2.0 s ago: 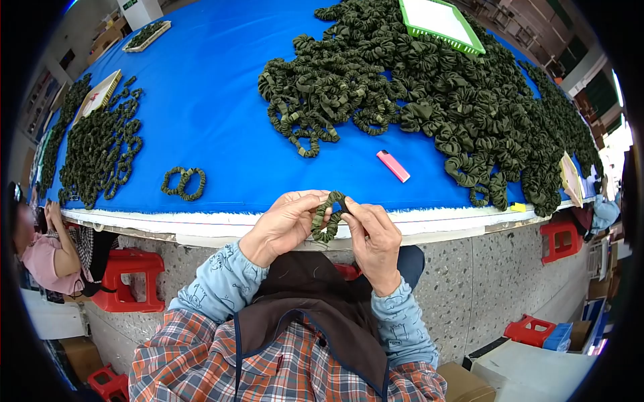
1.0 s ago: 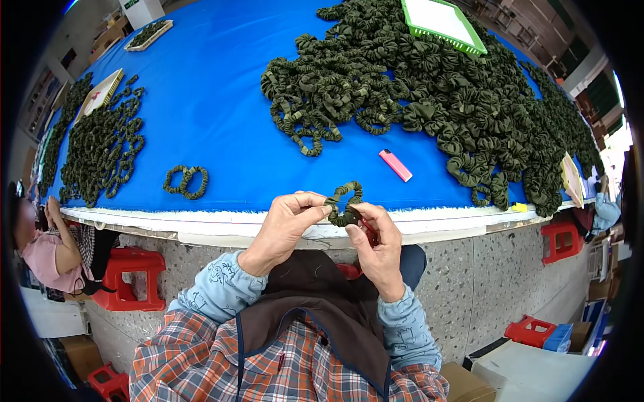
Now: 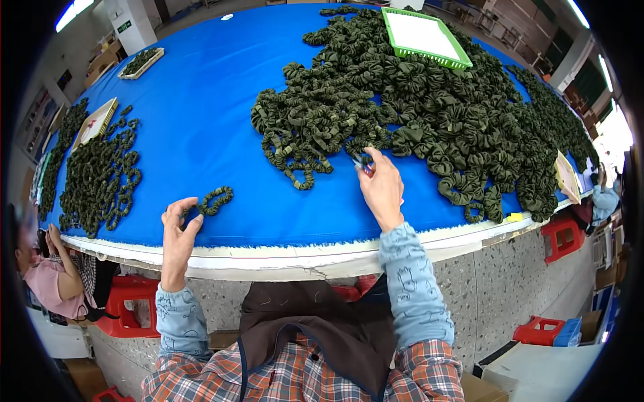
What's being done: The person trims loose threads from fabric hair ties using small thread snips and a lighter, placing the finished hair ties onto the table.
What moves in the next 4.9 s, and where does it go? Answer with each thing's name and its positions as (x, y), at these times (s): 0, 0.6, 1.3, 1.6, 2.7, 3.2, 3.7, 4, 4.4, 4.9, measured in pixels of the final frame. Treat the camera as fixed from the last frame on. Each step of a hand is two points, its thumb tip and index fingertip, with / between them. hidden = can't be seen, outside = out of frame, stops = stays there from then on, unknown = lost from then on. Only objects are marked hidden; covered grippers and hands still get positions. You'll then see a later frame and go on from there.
red-handled thread snips: (364, 167) (346, 239) (339, 267) (347, 260) (326, 252) (326, 253) (325, 253) (325, 252) (333, 255) (330, 254)
dark green fabric hair tie: (360, 151) (321, 225) (297, 247) (293, 248) (296, 249) (295, 248) (296, 248) stops
left hand: (199, 220)/(200, 205) (316, 225)/(322, 212) (310, 230)/(313, 235) (308, 228)/(311, 235) (313, 232)/(312, 243) (312, 231)/(313, 240) (313, 231)/(313, 242) (313, 230)/(312, 242) (315, 229)/(315, 239) (311, 226)/(316, 233)
right hand: (357, 171)/(364, 159) (344, 235)/(341, 227) (321, 266)/(322, 264) (330, 260)/(331, 250) (327, 259)/(326, 245) unknown

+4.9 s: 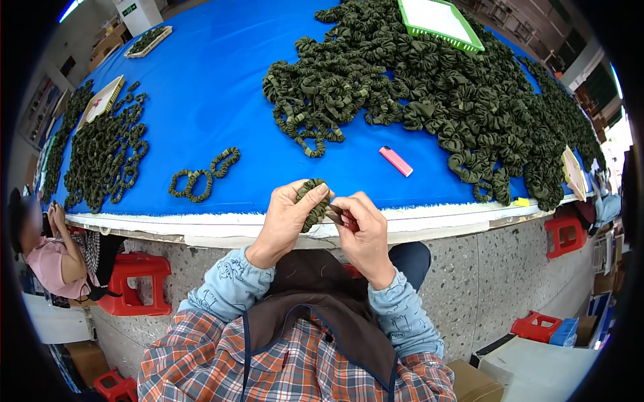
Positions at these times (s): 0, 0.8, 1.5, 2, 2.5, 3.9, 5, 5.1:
red-handled thread snips: (342, 218) (344, 214) (349, 203) (346, 215) (349, 215) (332, 212) (347, 210) (344, 211)
left hand: (323, 187)/(328, 196) (323, 186)/(331, 191) (316, 195)/(329, 200) (309, 196)/(316, 198) (309, 196)/(316, 199) (309, 197)/(312, 199) (314, 198)/(318, 199) (315, 198)/(319, 200)
right hand: (329, 215)/(328, 211) (329, 212)/(332, 218) (332, 211)/(330, 203) (330, 214)/(333, 197) (334, 214)/(337, 197) (320, 214)/(320, 191) (333, 212)/(337, 192) (331, 212)/(333, 190)

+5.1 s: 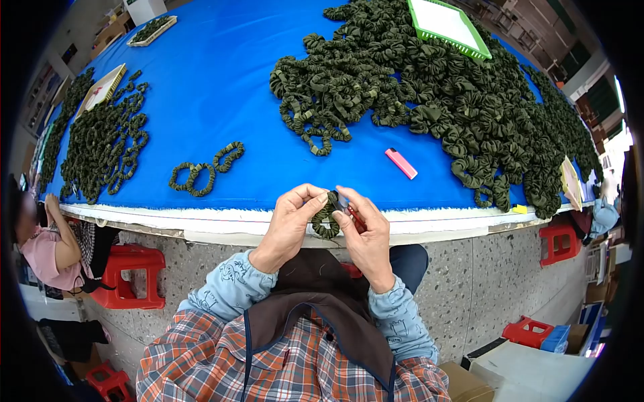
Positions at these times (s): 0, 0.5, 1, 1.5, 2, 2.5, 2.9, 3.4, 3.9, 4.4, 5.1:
red-handled thread snips: (352, 212) (361, 209) (376, 183) (406, 117) (381, 192) (384, 203) (367, 214) (364, 207) (368, 200) (374, 219) (376, 204)
dark green fabric hair tie: (326, 214) (326, 216) (278, 194) (240, 175) (211, 161) stops
dark green fabric hair tie: hidden hidden hidden (389, 119) (355, 188) (347, 201) (345, 191) (343, 190) (340, 186) (338, 189) (352, 196)
left hand: (324, 198)/(328, 200) (323, 201)/(326, 202) (276, 179)/(278, 180) (255, 156)/(252, 147) (356, 178)/(361, 166) (348, 191)/(351, 177) (339, 182)/(342, 166) (334, 179)/(337, 164) (326, 173)/(329, 158) (324, 175)/(329, 160) (345, 189)/(351, 183)
right hand: (339, 212)/(342, 190) (355, 214)/(359, 190) (365, 193)/(371, 171) (390, 118)/(394, 121) (361, 195)/(359, 190) (368, 201)/(368, 186) (353, 214)/(352, 200) (356, 210)/(356, 195) (363, 210)/(368, 192) (357, 219)/(362, 206) (357, 209)/(359, 193)

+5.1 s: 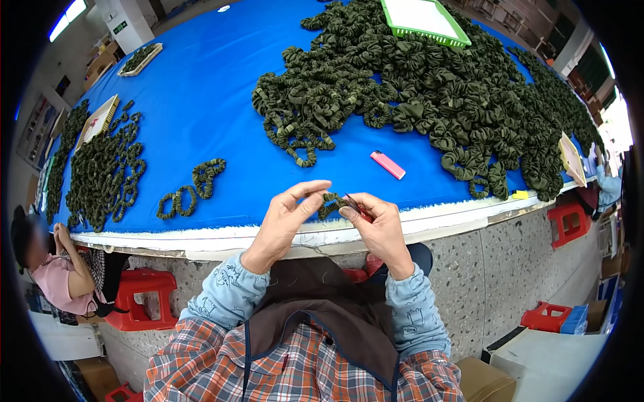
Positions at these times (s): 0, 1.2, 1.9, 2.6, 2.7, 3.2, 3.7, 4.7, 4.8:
red-handled thread snips: (359, 209) (363, 205) (384, 158) (385, 121) (382, 130) (359, 185) (329, 190) (311, 196) (312, 195)
dark green fabric hair tie: (334, 204) (323, 213) (251, 190) (234, 184) stops
linked bunch of green hair ties: hidden hidden hidden (372, 118) (370, 117) (344, 167) (315, 182) (307, 182) (304, 182)
left hand: (324, 198)/(330, 191) (328, 203)/(328, 206) (249, 180)/(251, 174) (327, 186)/(329, 177) (340, 194)/(343, 184) (327, 174)/(330, 169) (298, 195)/(301, 186) (295, 206)/(297, 198) (296, 207)/(296, 199)
right hand: (340, 216)/(341, 200) (356, 215)/(359, 196) (374, 163)/(380, 149) (382, 125)/(384, 132) (377, 121)/(381, 127) (342, 185)/(343, 186) (324, 194)/(326, 191) (316, 200)/(315, 198) (316, 199)/(315, 197)

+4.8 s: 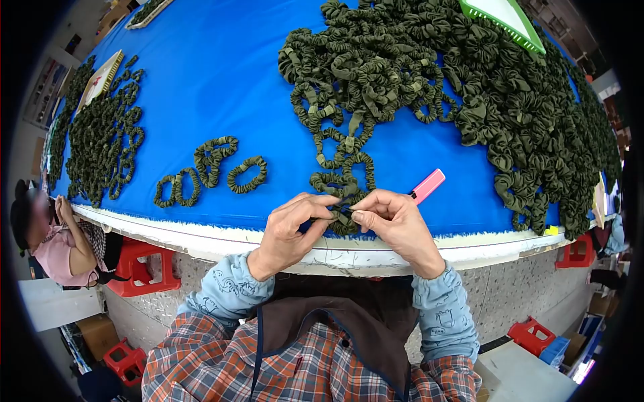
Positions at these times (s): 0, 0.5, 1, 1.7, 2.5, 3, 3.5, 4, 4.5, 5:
red-handled thread snips: (350, 212) (360, 228) (348, 233) (335, 231) (327, 238) (330, 248) (344, 252) (337, 251) stops
linked bunch of green hair ties: (342, 193) (335, 195) (331, 198) (317, 204) (320, 213) stops
left hand: (326, 223)/(330, 217) (318, 227)/(319, 226) (306, 230)/(308, 231) (302, 235)/(300, 231) (300, 233)/(307, 232) (306, 235)/(313, 237) (312, 238)/(317, 240) stops
right hand: (354, 219)/(354, 215) (345, 238)/(348, 225) (343, 244)/(343, 236) (330, 241)/(330, 230) (332, 245)/(330, 230) (337, 254)/(334, 244) (347, 258)/(346, 246) (347, 255)/(341, 246) (345, 258)/(343, 248) (344, 260)/(339, 252)

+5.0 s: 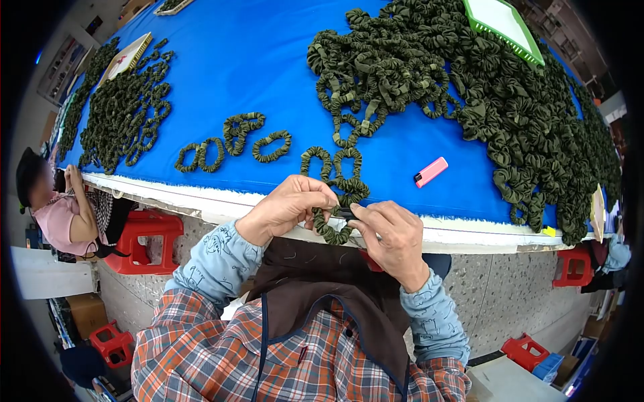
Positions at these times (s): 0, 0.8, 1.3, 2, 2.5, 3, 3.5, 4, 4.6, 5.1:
red-handled thread snips: (350, 213) (400, 217) (399, 219) (403, 193) (422, 179) (453, 118) (473, 148) (456, 190) (480, 200) (460, 216)
linked bunch of green hair ties: (335, 194) (346, 177) (347, 177) stops
dark green fabric hair tie: hidden hidden hidden hidden hidden (452, 113) (469, 130) (449, 170) (457, 176) (429, 200)
left hand: (329, 202)/(333, 206) (353, 208)/(353, 213) (359, 206)/(359, 211) (357, 174)/(364, 182) (323, 134)/(307, 90) (409, 115)/(395, 73) (418, 162)/(420, 119) unknown
right hand: (356, 221)/(353, 210) (386, 221)/(390, 203) (384, 220)/(386, 202) (394, 199)/(397, 185) (416, 187)/(421, 173) (453, 127)/(458, 114) (463, 147)/(464, 143) (445, 187)/(447, 181) (472, 195)/(466, 189) (454, 214)/(448, 208)

